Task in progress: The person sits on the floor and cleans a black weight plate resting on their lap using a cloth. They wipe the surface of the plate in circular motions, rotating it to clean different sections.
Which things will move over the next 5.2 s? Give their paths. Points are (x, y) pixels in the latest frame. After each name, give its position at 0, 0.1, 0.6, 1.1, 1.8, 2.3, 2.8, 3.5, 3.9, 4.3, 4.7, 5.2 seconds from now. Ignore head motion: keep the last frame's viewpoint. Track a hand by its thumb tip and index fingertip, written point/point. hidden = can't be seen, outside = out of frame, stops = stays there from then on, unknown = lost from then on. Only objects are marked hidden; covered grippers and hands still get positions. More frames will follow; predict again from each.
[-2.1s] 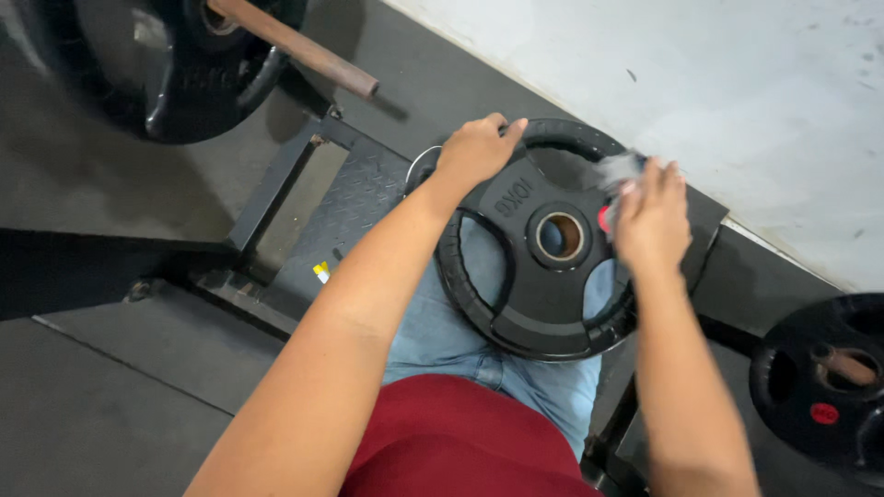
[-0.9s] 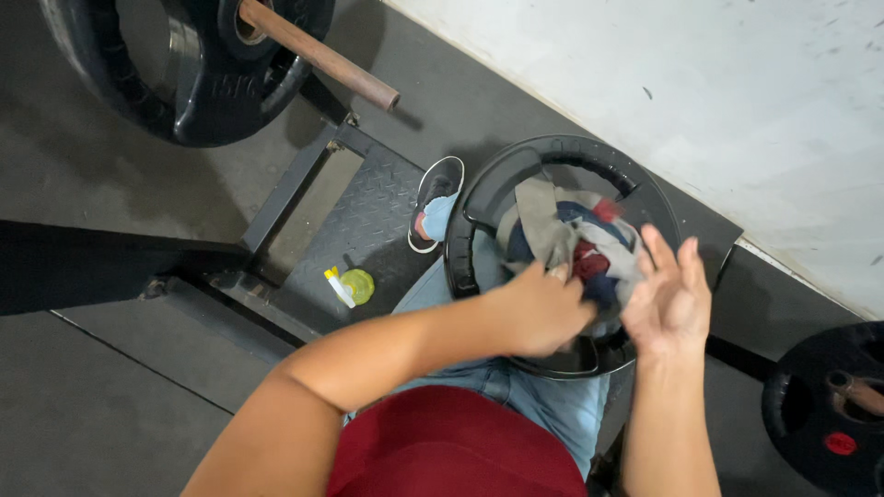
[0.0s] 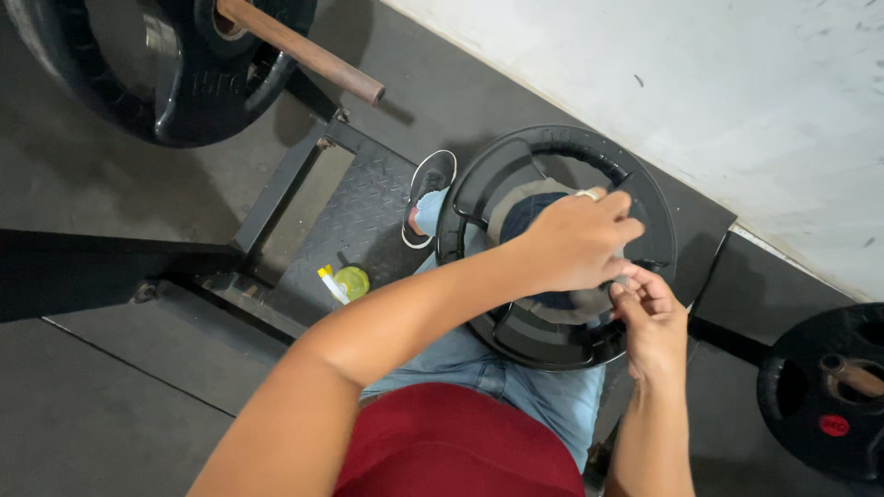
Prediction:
gray, green and blue cloth: (550, 248) (554, 249) (572, 254) (563, 242) (565, 249) (558, 228) (540, 225) (642, 220) (608, 220) (613, 165) (525, 224) (518, 158)
left hand: (617, 264)/(622, 239) (617, 262)/(623, 238) (565, 244)/(566, 240) (590, 276)/(587, 271) (579, 237)/(574, 242) (564, 257)/(556, 257) (554, 303)/(537, 295) (503, 192)/(499, 188) (529, 142)/(500, 120) (465, 99)/(460, 95) (443, 109)/(445, 106) (472, 132)/(468, 116)
right hand: (615, 287)/(626, 266) (617, 288)/(630, 264) (621, 282)/(638, 262) (630, 254)/(640, 233) (610, 285)/(633, 254) (623, 252)/(635, 227) (540, 237)/(544, 200) (648, 210)/(644, 193) (591, 244)/(603, 211) (587, 152)/(603, 133) (526, 244)/(520, 229) (483, 196)/(525, 135)

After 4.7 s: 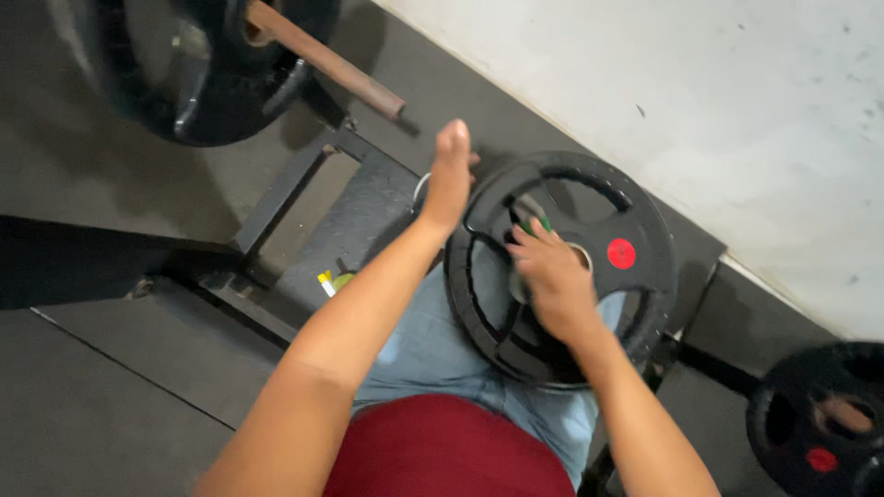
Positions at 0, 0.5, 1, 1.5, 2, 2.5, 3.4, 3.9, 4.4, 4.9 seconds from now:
gray, green and blue cloth: (532, 242) (529, 178) (504, 168) (614, 159) (489, 256) (535, 190) (631, 224) (651, 244) (664, 215) (635, 371)
left hand: (460, 126)/(460, 122) (487, 150)/(483, 134) (471, 153)/(459, 124) (486, 147)/(485, 141) (470, 146)/(461, 126) (538, 140)/(518, 162) (541, 148)/(516, 164) (544, 148)/(519, 163) (544, 147)/(519, 161) (535, 147)/(515, 180)
right hand: (532, 262)/(527, 246) (493, 212)/(537, 156) (487, 210)/(481, 178) (604, 148)/(616, 157) (488, 297)/(475, 269) (507, 218)/(529, 187) (605, 233)/(629, 207) (644, 283)/(641, 246) (654, 238)/(671, 212) (661, 369)/(665, 335)

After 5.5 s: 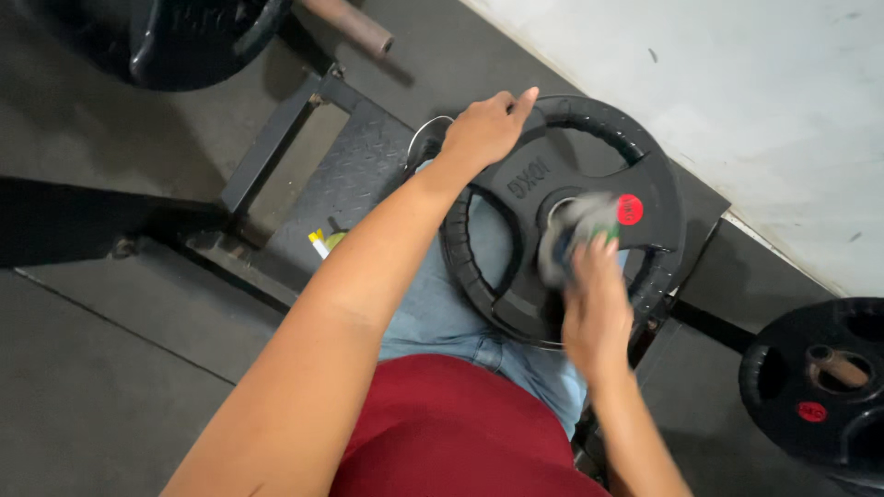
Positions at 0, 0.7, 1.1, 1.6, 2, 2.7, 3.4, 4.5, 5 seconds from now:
gray, green and blue cloth: (577, 237) (459, 272) (610, 310) (599, 326) (688, 231) (428, 189) (676, 238) (612, 88) (561, 144)
left hand: (532, 93)/(513, 125) (539, 95)/(513, 123) (531, 92)/(509, 135) (532, 91)/(511, 129) (527, 88)/(505, 134) (364, 99)/(408, 107) (526, 108)/(503, 120) stops
right hand: (577, 289)/(578, 251) (465, 305)/(444, 281) (648, 352)/(618, 322) (605, 374)/(600, 344) (732, 231)/(728, 223) (425, 195)/(429, 193) (686, 241)/(694, 239) (602, 119)/(601, 102) (580, 135)/(579, 138)

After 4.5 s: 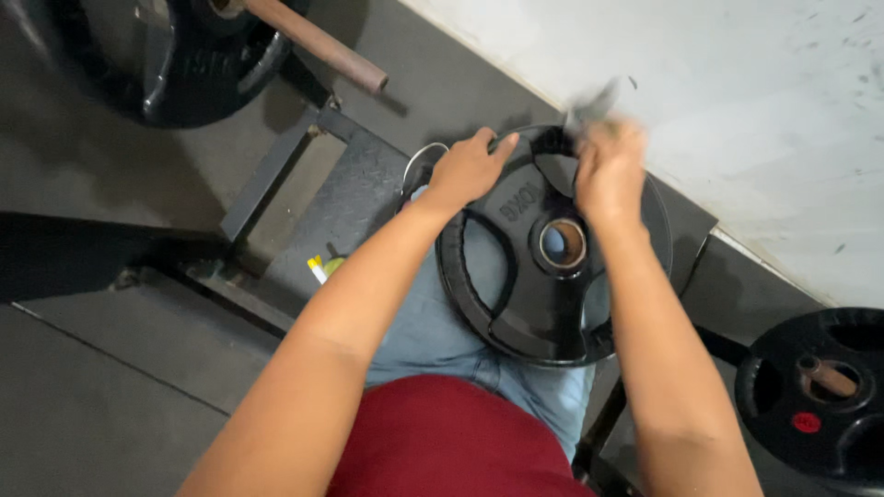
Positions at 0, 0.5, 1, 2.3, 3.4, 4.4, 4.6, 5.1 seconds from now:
gray, green and blue cloth: (591, 117) (548, 169) (595, 155) (662, 229) (467, 161) (532, 338) (578, 383) (543, 356)
left hand: (511, 140)/(490, 146) (516, 138)/(491, 145) (517, 138)/(493, 144) (509, 129)/(493, 148) (432, 107)/(473, 139) (535, 130)/(509, 143) stops
right hand: (585, 145)/(582, 130) (565, 160)/(565, 163) (630, 133)/(620, 133) (672, 217)/(680, 222) (472, 200)/(466, 174) (547, 381)/(508, 345) (595, 410)/(572, 379) (569, 398)/(561, 353)

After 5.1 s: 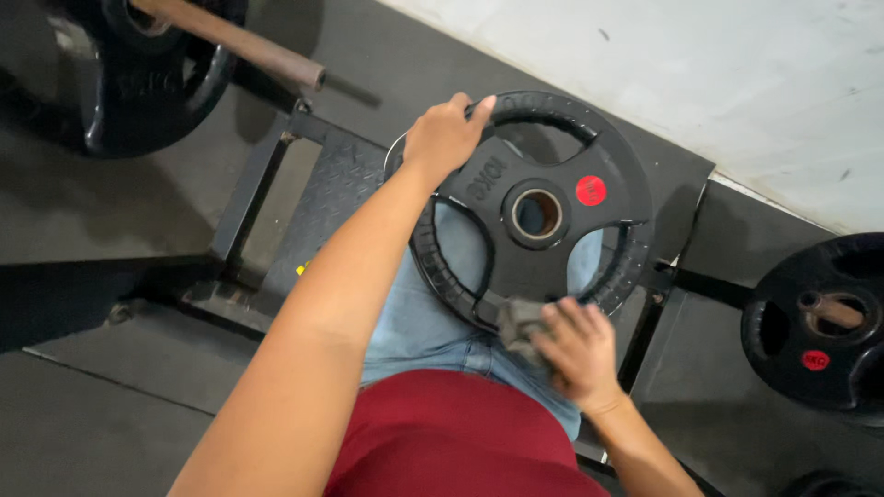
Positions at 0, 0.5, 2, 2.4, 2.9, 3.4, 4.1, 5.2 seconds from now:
gray, green and blue cloth: (530, 330) (652, 211) (640, 153) (758, 201) (595, 185) (670, 95) (410, 144) (423, 212)
left hand: (492, 97)/(471, 113) (489, 97)/(468, 109) (475, 91)/(458, 107) (479, 92)/(462, 122) (486, 89)/(464, 111) (386, 97)/(410, 113) (329, 129)/(373, 106) (504, 27)/(513, 19)
right hand: (559, 369)/(548, 324) (663, 202)/(661, 193) (659, 136)/(661, 161) (749, 217)/(761, 212) (580, 222)/(582, 175) (666, 132)/(662, 115) (391, 188)/(401, 196) (442, 235)/(408, 212)

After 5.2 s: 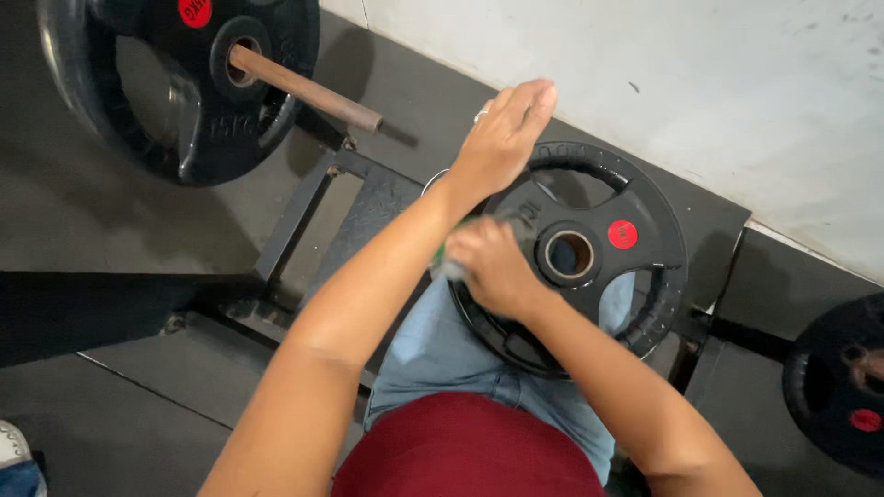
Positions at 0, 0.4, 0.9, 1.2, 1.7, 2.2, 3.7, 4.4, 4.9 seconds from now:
gray, green and blue cloth: (463, 248) (469, 225) (473, 232) (471, 231) (507, 238) (508, 216) (660, 214) (616, 160) (549, 176)
left hand: (549, 93)/(555, 83) (551, 117)/(533, 131) (564, 125)/(530, 126) (558, 120)/(528, 115) (552, 117)/(533, 117) (547, 109)/(535, 116) (526, 138)/(504, 138) stops
right hand: (479, 270)/(448, 247) (476, 246)/(466, 220) (482, 249)/(482, 243) (481, 237)/(469, 230) (523, 242)/(512, 245) (523, 243)/(493, 212) (649, 230)/(670, 198) (643, 180)/(629, 161) (543, 166)/(559, 184)

